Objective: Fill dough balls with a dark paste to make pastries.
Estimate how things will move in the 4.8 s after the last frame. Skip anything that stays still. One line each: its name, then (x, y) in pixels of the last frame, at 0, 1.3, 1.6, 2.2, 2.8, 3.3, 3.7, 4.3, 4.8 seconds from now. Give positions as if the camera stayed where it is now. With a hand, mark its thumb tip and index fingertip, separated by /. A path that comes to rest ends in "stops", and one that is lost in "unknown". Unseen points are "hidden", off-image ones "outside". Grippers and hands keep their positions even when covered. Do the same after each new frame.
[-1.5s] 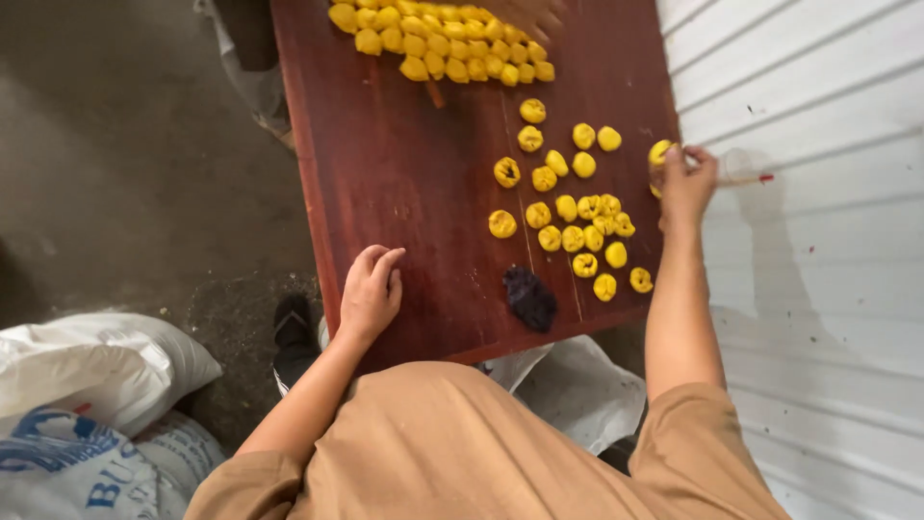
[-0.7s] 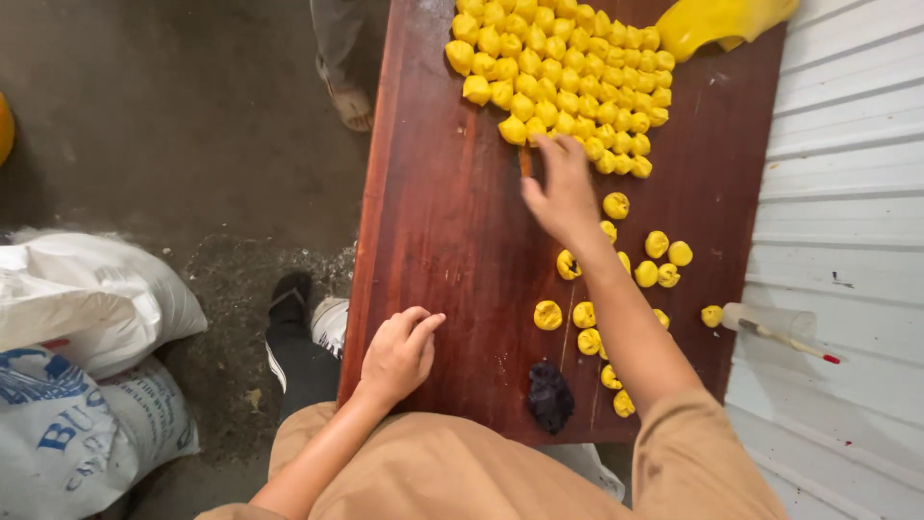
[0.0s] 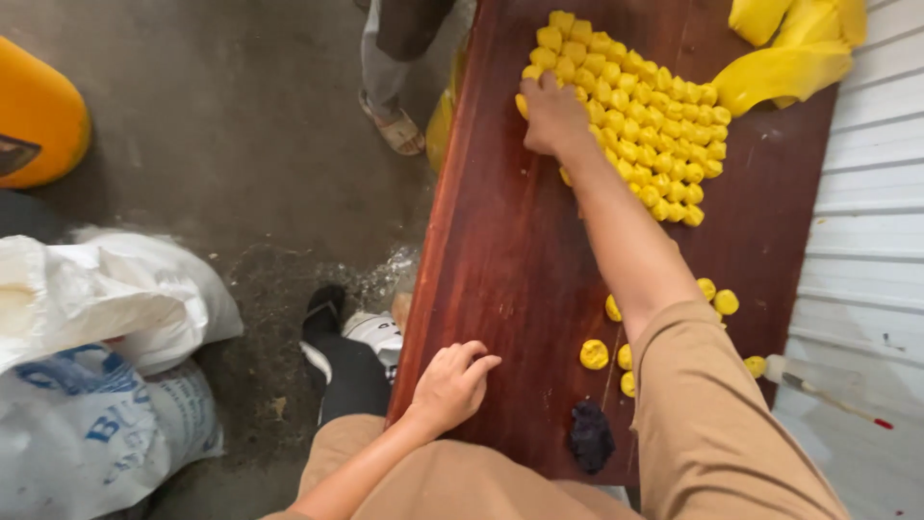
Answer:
bunch of yellow dough pieces: (540, 92) (561, 456) stops
yellow dough ball: hidden outside outside outside (499, 510) outside outside outside outside
pinch of dark paste: hidden hidden hidden hidden hidden (610, 502) (576, 500) outside hidden
left hand: (481, 372)/(494, 358) (521, 422)/(526, 409) (485, 439)/(504, 418) (536, 427)/(568, 395) (436, 412)/(444, 391) (544, 465)/(550, 437) (576, 514)/(589, 483) outside/(569, 512) (490, 463)/(526, 443)
right hand: (543, 128)/(528, 91) (628, 509)/(642, 487) (633, 508)/(647, 489) (629, 478)/(636, 466) (582, 429)/(588, 421) (626, 518)/(617, 489) (568, 501)/(591, 476) outside/(563, 505) (492, 448)/(507, 431)

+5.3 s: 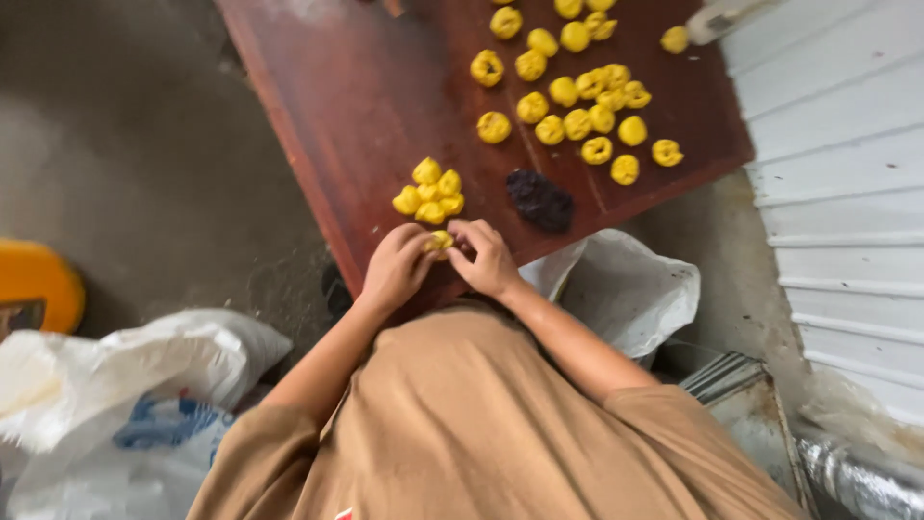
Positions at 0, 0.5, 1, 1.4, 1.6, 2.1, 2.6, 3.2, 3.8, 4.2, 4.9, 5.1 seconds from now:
yellow dough ball: (439, 241) (580, 197) (757, 120) stops
yellow dough ball: (406, 201) (428, 189) (401, 223) (401, 221) (402, 221) (403, 219) (392, 225) (497, 213) (486, 220) (474, 234) (444, 245) (444, 244)
pinch of dark paste: hidden hidden hidden hidden hidden hidden hidden (498, 208) (485, 220) (472, 235) hidden hidden
left hand: (438, 253)/(433, 237) (420, 196)/(409, 174) (404, 224)/(398, 212) (431, 174)/(410, 129) (440, 179)/(432, 139) (402, 190)/(391, 156) (397, 234)/(381, 217) (499, 222)/(487, 195) (482, 216)/(483, 192) (476, 253)/(478, 220) (446, 258)/(442, 247) (448, 249)/(436, 249)
right hand: (448, 253)/(448, 230) (560, 209)/(571, 186) (605, 177)/(620, 158) (616, 176)/(624, 160) (601, 191)/(613, 174) (537, 215)/(546, 196) (539, 210)/(551, 190) (493, 225)/(513, 203) (496, 227)/(491, 208) (486, 241)/(486, 223) (450, 258)/(450, 249) (445, 253)/(448, 251)

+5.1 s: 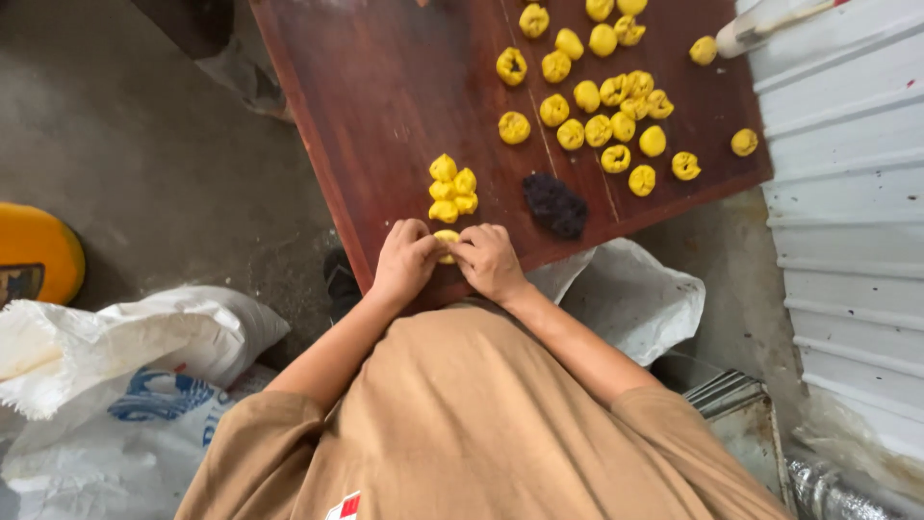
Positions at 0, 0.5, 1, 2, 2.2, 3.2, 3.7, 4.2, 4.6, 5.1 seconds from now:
yellow dough ball: (446, 246) (474, 248) (724, 98) stops
yellow dough ball: (443, 168) (443, 168) (450, 170) (407, 213) (398, 222) (497, 188) (500, 198) (474, 224) (443, 244) (430, 244)
pinch of dark paste: hidden hidden hidden hidden hidden (507, 187) (500, 202) (473, 224) hidden hidden
left hand: (448, 249)/(437, 249) (400, 202)/(398, 177) (453, 185)/(454, 169) (447, 169)/(423, 112) (443, 167)/(428, 120) (486, 169)/(494, 162) (497, 198)/(496, 175) (477, 238)/(474, 209) (431, 249)/(444, 225) (435, 270)/(427, 246)
right hand: (445, 253)/(448, 251) (472, 257)/(471, 219) (682, 166)/(708, 150) (597, 192)/(601, 178) (555, 194)/(566, 177) (512, 193)/(512, 181) (504, 223)/(512, 189) (483, 237)/(485, 214) (449, 260)/(447, 228) (441, 261)/(435, 246)

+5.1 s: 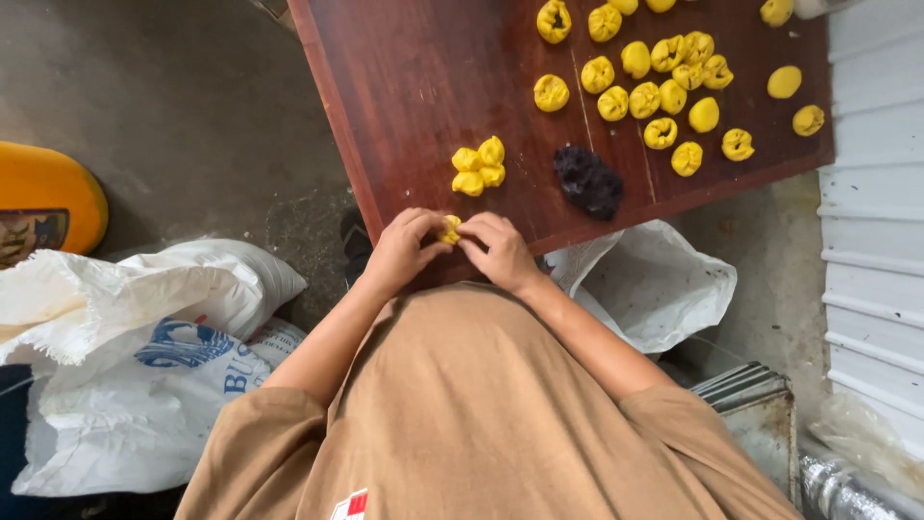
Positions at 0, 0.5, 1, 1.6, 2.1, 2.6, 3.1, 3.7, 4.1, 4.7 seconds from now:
yellow dough ball: (449, 228) (454, 233) (505, 232) (771, 94) stops
yellow dough ball: (465, 159) (465, 159) (465, 159) (468, 175) (445, 186) (422, 197) (416, 190) (413, 172) (516, 188) (522, 206)
pinch of dark paste: hidden hidden hidden hidden hidden hidden hidden (562, 163) (539, 184) (522, 201)
left hand: (453, 253)/(446, 227) (448, 241)/(441, 236) (396, 199)/(395, 172) (477, 193)/(472, 174) (431, 166)/(414, 122) (471, 140)/(452, 83) (434, 131)/(430, 94) (415, 159)/(406, 132) (499, 187)/(510, 160) (524, 202)/(525, 175)
right hand: (460, 244)/(455, 228) (456, 241)/(457, 240) (491, 245)/(492, 201) (643, 184)/(642, 169) (644, 183)/(640, 168) (666, 192)/(664, 177) (560, 175)/(569, 148) (558, 166)/(565, 157) (546, 201)/(537, 176) (533, 206)/(537, 189)

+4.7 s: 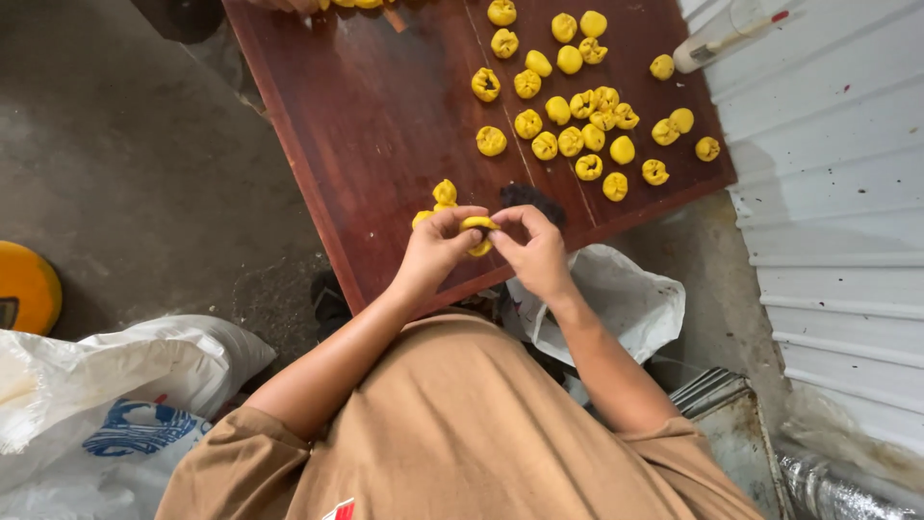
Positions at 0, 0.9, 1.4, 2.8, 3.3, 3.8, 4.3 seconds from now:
yellow dough ball: (479, 234) (434, 257) (427, 262) (684, 83) stops
yellow dough ball: (423, 218) (423, 218) (423, 218) (381, 231) stops
left hand: (482, 234)/(481, 210) (425, 261)/(426, 260) (428, 272)/(425, 263) (381, 246)/(385, 210) (443, 204)/(432, 160) (411, 195)/(412, 159) (380, 225)/(368, 209)
right hand: (491, 236)/(492, 221) (446, 273)/(439, 238) (433, 273)/(429, 265) (604, 202)/(601, 191) (605, 207)/(602, 194) (517, 207)/(509, 177) (517, 195)/(516, 183)

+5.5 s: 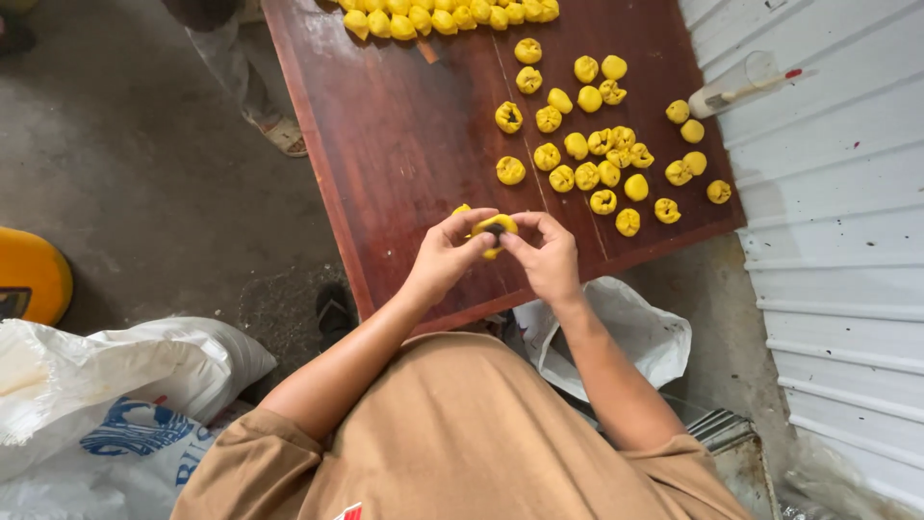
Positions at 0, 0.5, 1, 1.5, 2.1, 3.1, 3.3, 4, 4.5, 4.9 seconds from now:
yellow dough ball: (494, 233) (484, 250) (457, 271) (451, 272) (449, 269) (682, 134) stops
yellow dough ball: (462, 209) (462, 209) (462, 209) (462, 209) (462, 209) (462, 209) (471, 211) hidden hidden (397, 244)
pinch of dark paste: (494, 231) (484, 249) hidden hidden hidden hidden hidden hidden hidden hidden
left hand: (494, 239)/(492, 212) (478, 272)/(479, 236) (450, 268)/(451, 262) (443, 279)/(442, 271) (444, 275)/(444, 277) (437, 224)/(454, 180) (459, 224)/(478, 210) (456, 217)/(455, 180) (441, 201)/(423, 157) (402, 251)/(395, 224)
right hand: (499, 237)/(508, 217) (497, 257)/(499, 238) (449, 289)/(452, 261) (456, 282)/(453, 262) (452, 277)/(447, 277) (655, 206)/(661, 201) (598, 229)/(595, 216) (599, 225)/(596, 213) (563, 243)/(572, 226) (535, 247)/(545, 231)

